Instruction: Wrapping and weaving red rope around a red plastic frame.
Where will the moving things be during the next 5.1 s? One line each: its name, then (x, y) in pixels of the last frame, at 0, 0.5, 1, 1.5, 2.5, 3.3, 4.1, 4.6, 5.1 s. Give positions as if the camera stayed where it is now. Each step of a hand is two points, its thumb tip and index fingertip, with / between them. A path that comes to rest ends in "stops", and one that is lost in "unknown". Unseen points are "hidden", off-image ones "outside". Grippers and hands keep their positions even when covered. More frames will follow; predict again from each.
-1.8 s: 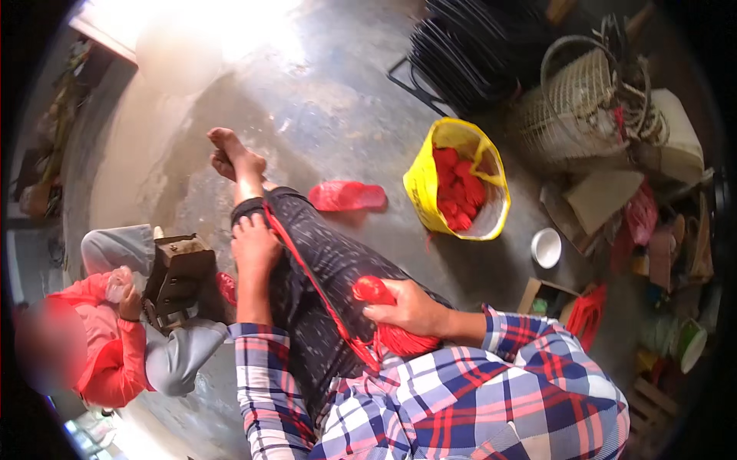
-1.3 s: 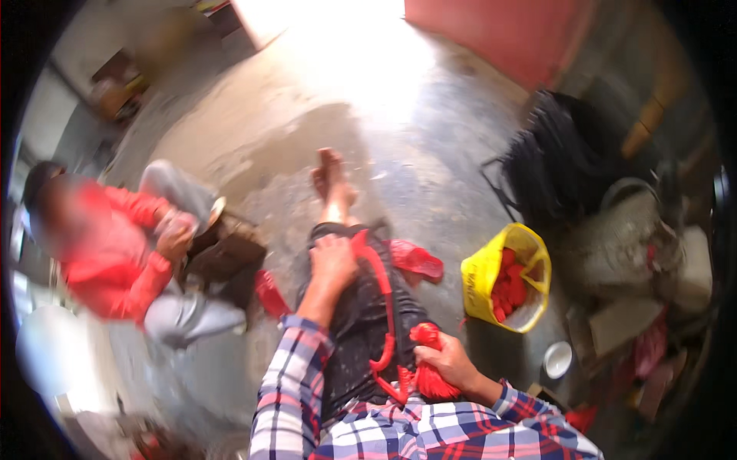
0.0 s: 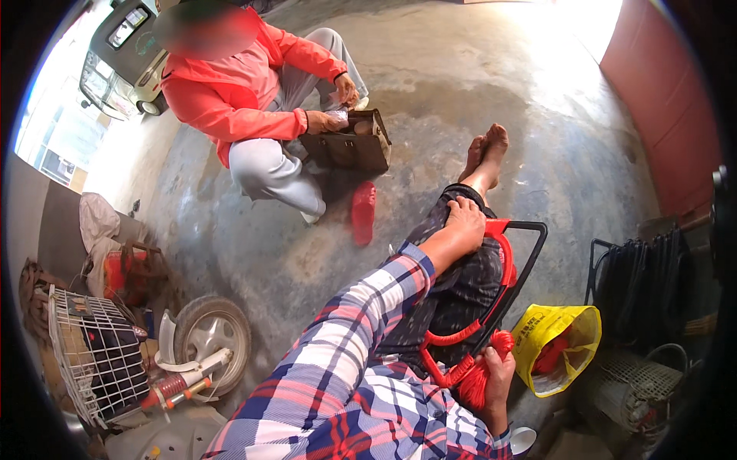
left hand: (474, 231)/(473, 211) (474, 230)/(473, 210) (473, 231)/(473, 211) (479, 232)/(482, 207) (466, 218)/(461, 207) (472, 240)/(476, 229) stops

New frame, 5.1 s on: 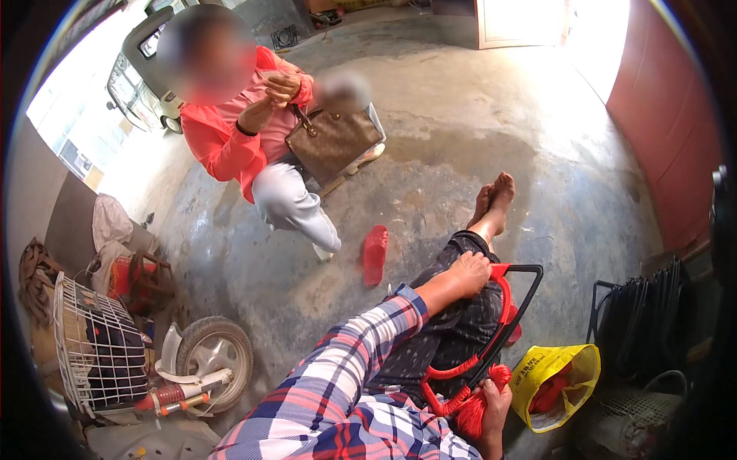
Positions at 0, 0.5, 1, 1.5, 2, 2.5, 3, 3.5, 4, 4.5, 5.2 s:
left hand: (477, 284)/(481, 273) (479, 281)/(481, 272) (478, 282)/(482, 272) (478, 282)/(481, 272) (478, 283)/(481, 272) (478, 282)/(481, 272) (477, 282)/(481, 272) (477, 281)/(481, 272) (478, 281)/(481, 272) (477, 282)/(480, 273) (492, 296)/(492, 283)

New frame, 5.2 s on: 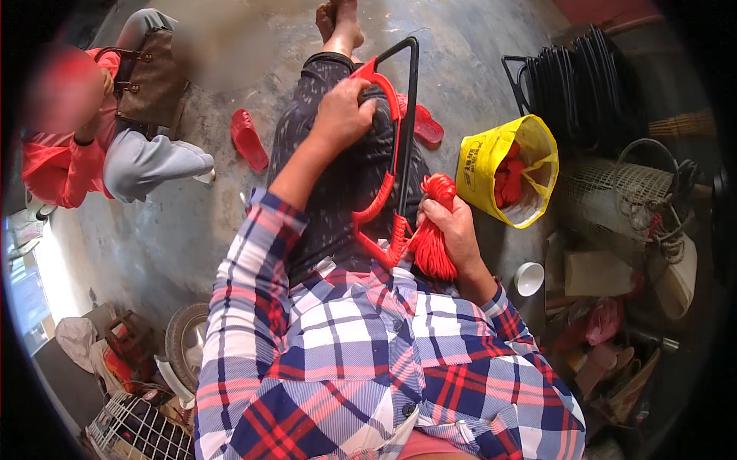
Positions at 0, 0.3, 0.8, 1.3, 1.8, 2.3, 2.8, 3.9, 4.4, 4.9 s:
bundle of red rope: (434, 228) (442, 230) (428, 234) (424, 230) (429, 251) (480, 229) (528, 192) (419, 161) (421, 160) (423, 153)
left hand: (374, 100)/(367, 88) (381, 158)/(383, 141) (402, 198)/(406, 179) (399, 177)/(407, 183) (401, 185)/(403, 185) (399, 190)/(401, 179) (237, 88)/(245, 84) (309, 110)/(294, 102) stops
right hand: (429, 202)/(423, 200) (440, 199)/(434, 198) (413, 211)/(410, 195) (403, 200)/(399, 188) (413, 233)/(416, 222) (487, 202)/(482, 195) (573, 175)/(550, 155) (397, 176)/(402, 155) (399, 171)/(405, 155) (404, 165)/(408, 151)

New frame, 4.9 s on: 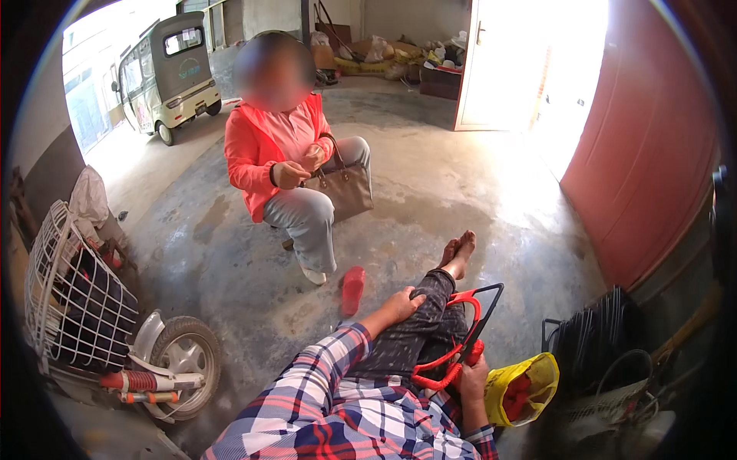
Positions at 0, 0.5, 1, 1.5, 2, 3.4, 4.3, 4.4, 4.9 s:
bundle of red rope: (473, 353) (474, 357) (480, 372) (564, 399) (552, 405) (505, 360) (529, 356) (524, 356) (509, 357)
left hand: (424, 296)/(412, 288) (421, 297)/(411, 286) (416, 288)/(407, 284) (415, 288)/(405, 282) (414, 288)/(404, 281) (487, 371)/(506, 325) (417, 240)/(421, 196) (433, 234)/(435, 196) (465, 244)/(464, 229)
right hand: (458, 356)/(465, 349) (458, 359)/(471, 349) (494, 362)/(486, 358) (587, 394)/(580, 384) (584, 399)/(571, 388) (521, 359)/(514, 347) (553, 347)/(548, 333) (547, 349)/(543, 336) (528, 349)/(520, 338)

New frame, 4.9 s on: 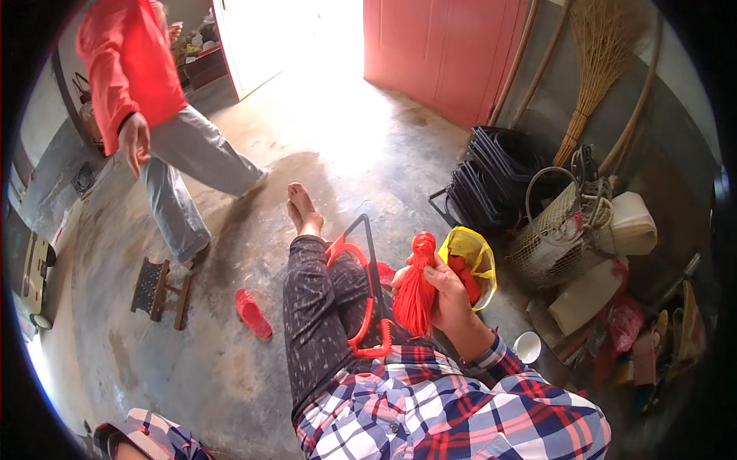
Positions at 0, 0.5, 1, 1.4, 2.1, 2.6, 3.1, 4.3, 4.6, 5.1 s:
bundle of red rope: (417, 285) (412, 291) (400, 308) (391, 318) stops
left hand: (304, 196)/(294, 184) (313, 209)/(296, 187) (254, 243)/(225, 195) (326, 261)/(313, 240) (320, 255)/(316, 249) (318, 255)/(295, 242) (321, 260)/(308, 247) (317, 245)/(315, 245) (321, 251)/(319, 251) (322, 251)/(320, 251)
right hand: (429, 265)/(412, 258) (422, 271)/(401, 259) (404, 284)/(393, 289) (388, 298)/(379, 299) (382, 299)/(374, 302) stops

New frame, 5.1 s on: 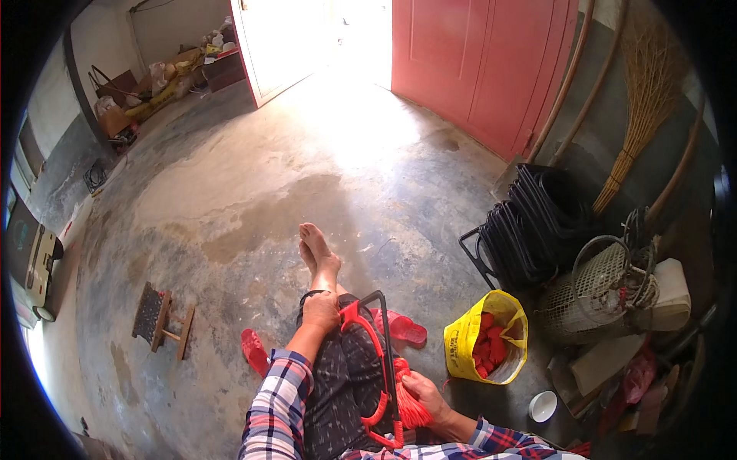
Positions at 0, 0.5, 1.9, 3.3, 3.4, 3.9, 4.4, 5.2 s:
left hand: (338, 307)/(336, 306) (342, 307)/(335, 307) (362, 330)/(333, 296) (335, 347)/(320, 327) (336, 348)/(322, 327) (337, 348)/(323, 330) (334, 348)/(323, 332) (398, 375)/(366, 334)

